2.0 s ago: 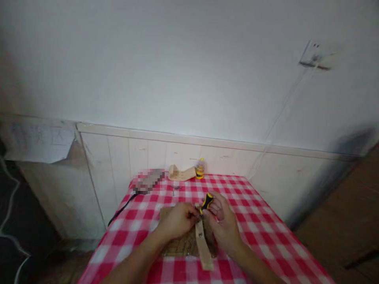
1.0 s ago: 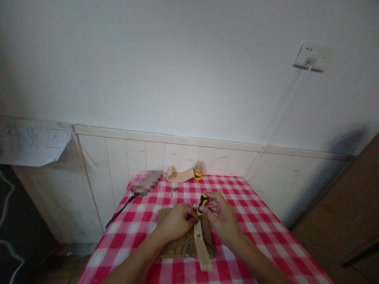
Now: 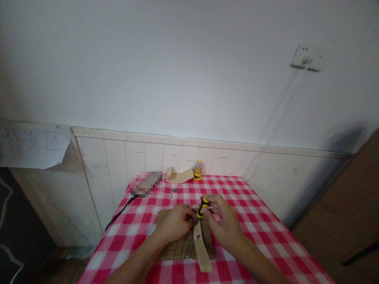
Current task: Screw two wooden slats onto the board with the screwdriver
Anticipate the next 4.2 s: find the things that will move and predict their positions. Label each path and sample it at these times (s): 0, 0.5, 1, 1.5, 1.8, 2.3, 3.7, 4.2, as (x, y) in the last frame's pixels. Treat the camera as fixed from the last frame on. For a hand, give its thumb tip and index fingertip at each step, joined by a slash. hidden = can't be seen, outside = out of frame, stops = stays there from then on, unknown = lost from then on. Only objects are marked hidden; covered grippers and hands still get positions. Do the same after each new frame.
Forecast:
yellow and black screwdriver: (202, 208) (202, 208) (202, 208) (208, 215) (211, 220) (206, 222) (204, 222) (203, 224)
right hand: (205, 208)/(203, 199) (205, 206)/(203, 199) (203, 205)/(203, 198) (209, 215)/(212, 205) (212, 220)/(216, 208) (207, 223)/(209, 211) (206, 224)/(205, 211) (206, 227)/(204, 213)

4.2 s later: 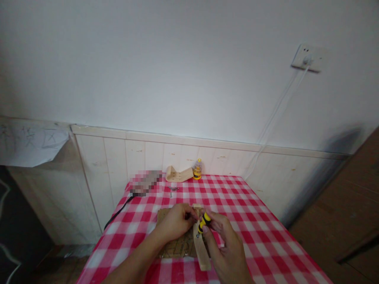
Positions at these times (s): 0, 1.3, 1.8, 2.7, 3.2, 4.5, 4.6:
yellow and black screwdriver: (203, 223) (204, 223) (204, 223) (204, 222) (209, 207) (201, 207) (202, 207)
right hand: (206, 226)/(203, 212) (206, 223)/(207, 215) (205, 222)/(207, 215) (204, 222)/(206, 215) (209, 204)/(214, 197) (201, 206)/(201, 194) (201, 206)/(202, 195)

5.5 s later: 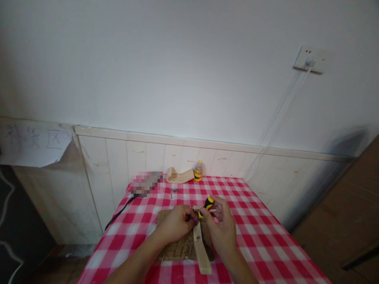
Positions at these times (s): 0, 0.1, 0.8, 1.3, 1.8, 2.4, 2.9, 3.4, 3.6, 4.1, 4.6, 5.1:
yellow and black screwdriver: (205, 207) (206, 208) (205, 209) (205, 208) (204, 209) (204, 209) (204, 210) (207, 213) (207, 217) (205, 221) (202, 224) (202, 222)
right hand: (204, 206)/(208, 196) (205, 208)/(208, 197) (205, 209)/(209, 198) (205, 208)/(207, 195) (205, 209)/(207, 196) (205, 210)/(206, 197) (206, 210)/(206, 197) (210, 214)/(210, 199) (210, 216)/(211, 201) (208, 219)/(206, 206) (206, 222)/(203, 209) (204, 222)/(203, 207)

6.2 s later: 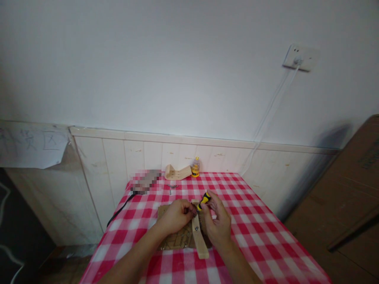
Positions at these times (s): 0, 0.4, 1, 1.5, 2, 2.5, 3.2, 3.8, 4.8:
yellow and black screwdriver: (203, 204) (199, 204) (200, 202) (209, 216) (206, 218) (202, 213) (201, 215) (201, 214) (204, 201)
right hand: (204, 204)/(206, 192) (202, 205)/(200, 191) (201, 204)/(202, 191) (211, 219)/(217, 202) (209, 222)/(211, 207) (205, 215)/(204, 199) (203, 217)/(204, 201) (204, 215)/(203, 202) (204, 201)/(208, 190)

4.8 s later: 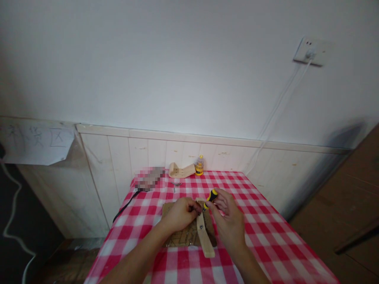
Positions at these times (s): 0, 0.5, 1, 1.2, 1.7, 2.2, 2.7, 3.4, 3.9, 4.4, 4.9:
yellow and black screwdriver: (210, 200) (204, 200) (205, 198) (205, 198) (213, 209) (210, 214) stops
right hand: (210, 200)/(214, 189) (205, 200)/(206, 188) (204, 200)/(206, 187) (203, 199)/(206, 188) (213, 210)/(219, 199) (211, 215)/(213, 201) (210, 215)/(208, 199) (207, 212)/(209, 200) (206, 212)/(209, 201) (208, 214)/(207, 202) (210, 213)/(209, 198)

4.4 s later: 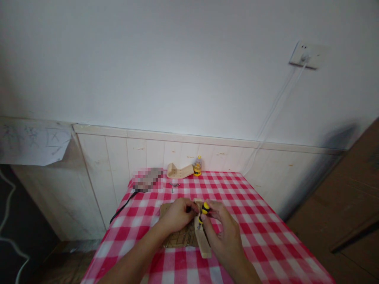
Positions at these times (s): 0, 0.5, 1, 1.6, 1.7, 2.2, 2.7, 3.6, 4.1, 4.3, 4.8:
yellow and black screwdriver: (203, 214) (204, 212) (204, 213) (211, 200) (207, 199) (203, 199) (202, 199) (205, 200) (207, 209) stops
right hand: (205, 214)/(204, 203) (207, 213)/(206, 198) (206, 213)/(205, 201) (212, 200)/(214, 189) (209, 199)/(211, 188) (205, 199)/(205, 187) (202, 199)/(201, 187) (203, 199)/(205, 190) (207, 210)/(209, 197) (207, 211)/(208, 198) (205, 212)/(204, 199)

